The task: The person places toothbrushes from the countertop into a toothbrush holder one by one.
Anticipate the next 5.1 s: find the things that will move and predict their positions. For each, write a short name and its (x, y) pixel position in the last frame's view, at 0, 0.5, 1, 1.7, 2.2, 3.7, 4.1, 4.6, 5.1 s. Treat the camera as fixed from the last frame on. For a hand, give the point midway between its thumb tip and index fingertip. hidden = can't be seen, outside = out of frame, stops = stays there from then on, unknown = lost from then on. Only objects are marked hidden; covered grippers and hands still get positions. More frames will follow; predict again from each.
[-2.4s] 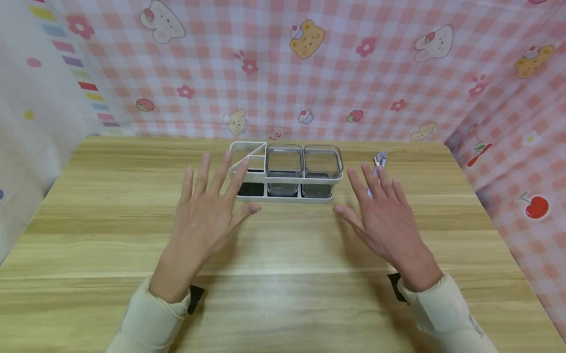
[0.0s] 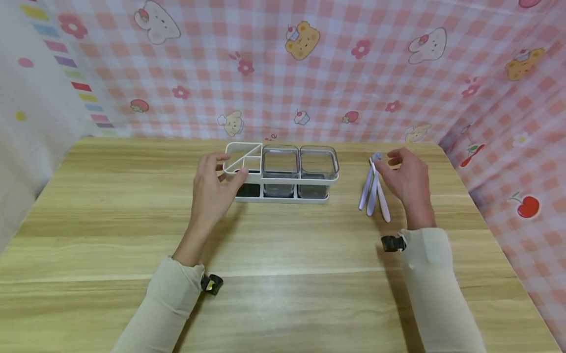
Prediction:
light blue toothbrush: (374, 186) (374, 186) (374, 186) (375, 186) (379, 183) (391, 153) (394, 140) (395, 125) (384, 118)
right hand: (376, 158) (373, 163) (369, 174) (369, 176) (374, 172) (389, 141) (392, 128) (392, 115) (380, 109)

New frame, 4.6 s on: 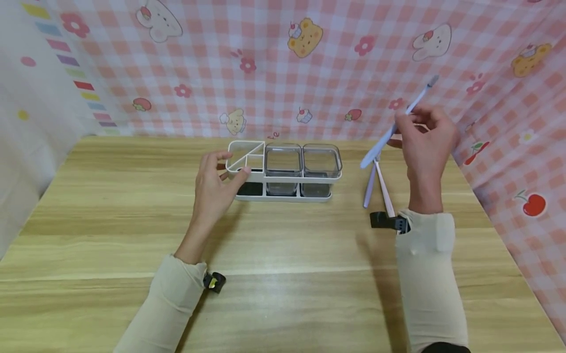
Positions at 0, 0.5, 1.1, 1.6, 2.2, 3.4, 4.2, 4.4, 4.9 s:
light blue toothbrush: (399, 123) (388, 116) (354, 117) (331, 119) (304, 117) (273, 129) (266, 138) (264, 141) (261, 152)
right hand: (396, 113) (384, 107) (351, 109) (328, 110) (302, 112) (270, 126) (262, 138) (261, 139) (260, 146)

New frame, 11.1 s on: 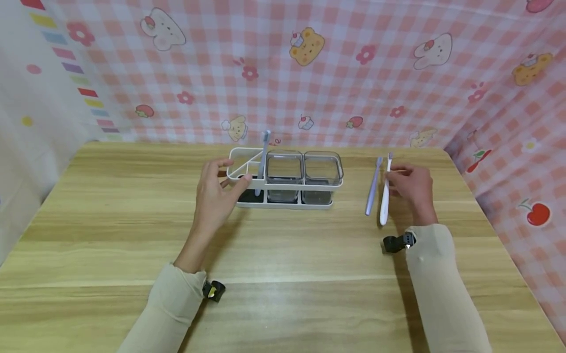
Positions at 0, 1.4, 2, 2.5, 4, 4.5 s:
white toothbrush: (386, 189) (388, 151) (382, 135) (366, 130) (308, 124) (287, 135)
right hand: (381, 171) (392, 136) (390, 124) (375, 117) (319, 113) (296, 125)

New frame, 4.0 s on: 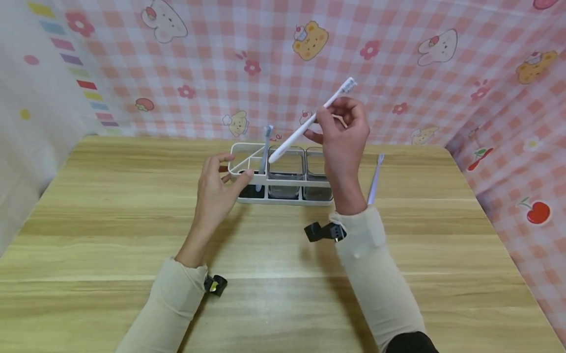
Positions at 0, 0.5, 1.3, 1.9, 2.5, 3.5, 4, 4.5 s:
white toothbrush: (312, 120) (290, 131) (277, 141) (269, 150) (265, 158) stops
right hand: (323, 109) (299, 120) (280, 133) (273, 144) (267, 151) (270, 148) (278, 147) (306, 143)

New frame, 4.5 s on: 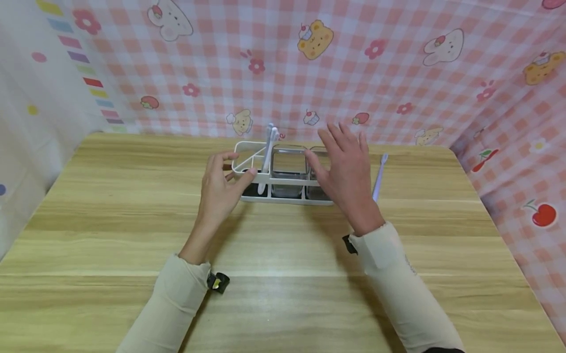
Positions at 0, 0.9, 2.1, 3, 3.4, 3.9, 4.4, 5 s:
purple toothbrush: (378, 182) (378, 182) (378, 182) (379, 183) (380, 183) (382, 182) (386, 175) (392, 160)
right hand: (310, 143) (362, 135) (374, 155) (373, 174) (374, 174) (377, 171) (383, 165) (391, 149)

